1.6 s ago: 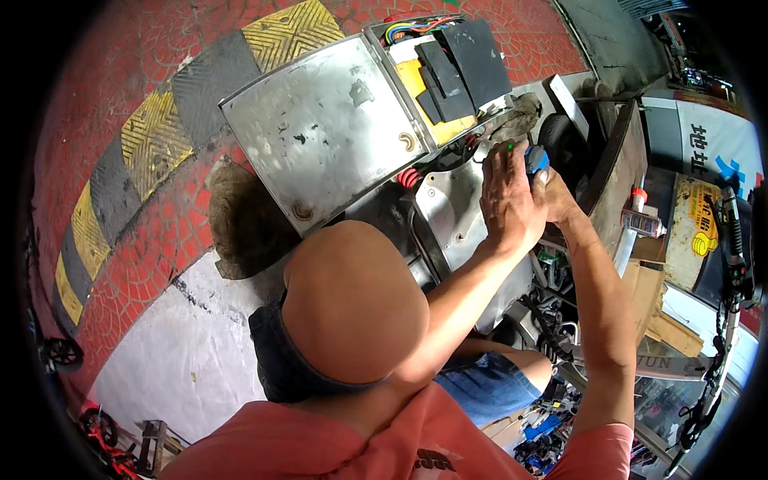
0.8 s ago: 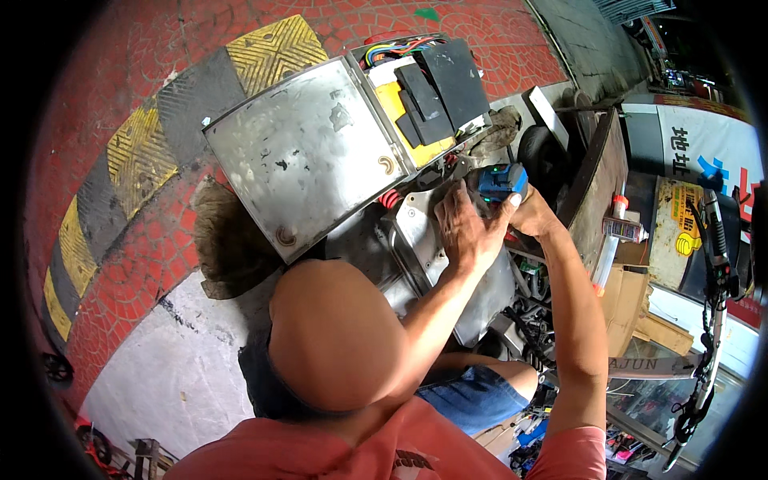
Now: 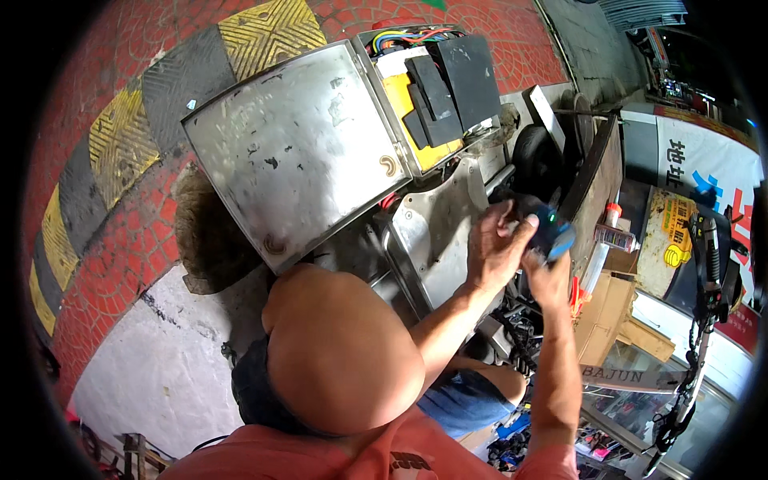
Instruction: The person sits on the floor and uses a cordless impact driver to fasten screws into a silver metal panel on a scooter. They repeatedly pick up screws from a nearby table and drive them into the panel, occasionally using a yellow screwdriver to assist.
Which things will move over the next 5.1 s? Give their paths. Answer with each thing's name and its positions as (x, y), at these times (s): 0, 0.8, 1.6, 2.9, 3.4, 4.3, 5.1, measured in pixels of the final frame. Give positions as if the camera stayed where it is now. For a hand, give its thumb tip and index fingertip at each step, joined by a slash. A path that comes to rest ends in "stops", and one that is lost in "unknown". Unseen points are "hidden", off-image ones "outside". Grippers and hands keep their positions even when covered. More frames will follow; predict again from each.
blue cordless impact driver: (542, 228) (537, 467) hidden hidden hidden hidden hidden
left hand: (531, 220)/(518, 210) (522, 473)/(543, 464) (515, 362)/(514, 344) (395, 340)/(405, 308) (434, 399)/(441, 379) (474, 397)/(477, 363) (468, 381)/(472, 351)
right hand: (525, 247)/(533, 230) (555, 433)/(574, 436) (404, 394)/(405, 396) (415, 398)/(412, 399) (548, 320)/(552, 317) (567, 256)/(570, 253) (568, 270)/(569, 258)

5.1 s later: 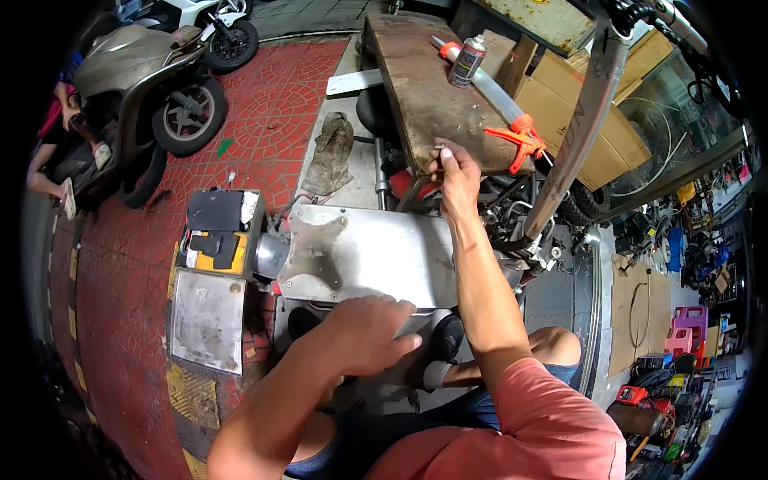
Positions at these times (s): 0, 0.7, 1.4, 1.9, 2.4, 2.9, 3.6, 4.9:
small metal screw: (437, 148) (345, 202) (257, 193) (190, 189) (276, 196) (331, 247) hidden hidden
left hand: (412, 341)/(405, 313) (340, 214)/(352, 215) (187, 199)/(210, 194) (182, 201)/(212, 192) (255, 216)/(293, 212) (306, 241)/(335, 243) (310, 213)/(325, 238) (346, 251)/(355, 248)
right hand: (442, 151)/(432, 143) (356, 204)/(345, 192) (395, 161)/(371, 131) (422, 168)/(400, 135) (379, 212)/(358, 176) (364, 280)/(342, 255) (387, 251)/(392, 233) (457, 128)/(462, 131)

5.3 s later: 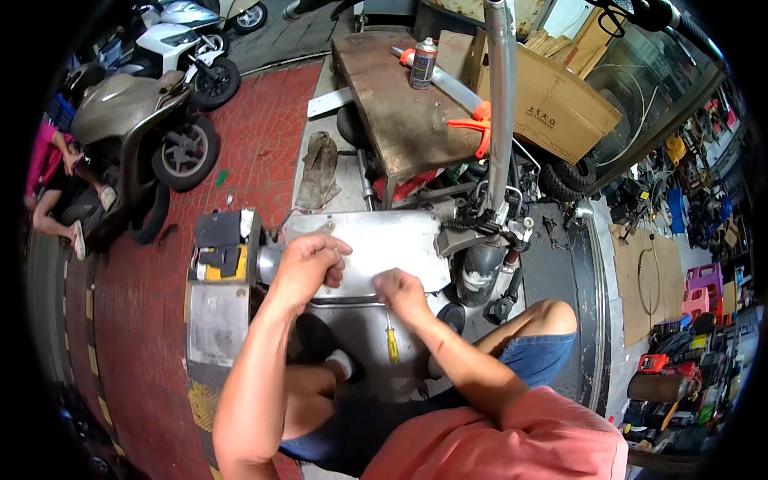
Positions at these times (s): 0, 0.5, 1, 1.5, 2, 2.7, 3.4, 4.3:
left hand: (335, 253)/(347, 252) (402, 326)/(401, 339) (400, 336)/(404, 350) (379, 329)/(382, 338) (372, 324)/(375, 336) (357, 321)/(360, 325) (355, 321)/(360, 337) (376, 339)/(380, 340)
right hand: (377, 279)/(377, 281) (417, 333)/(419, 335) (404, 346)/(401, 338) (384, 343)/(380, 327) (385, 262)/(384, 277) (383, 264)/(384, 274) stops

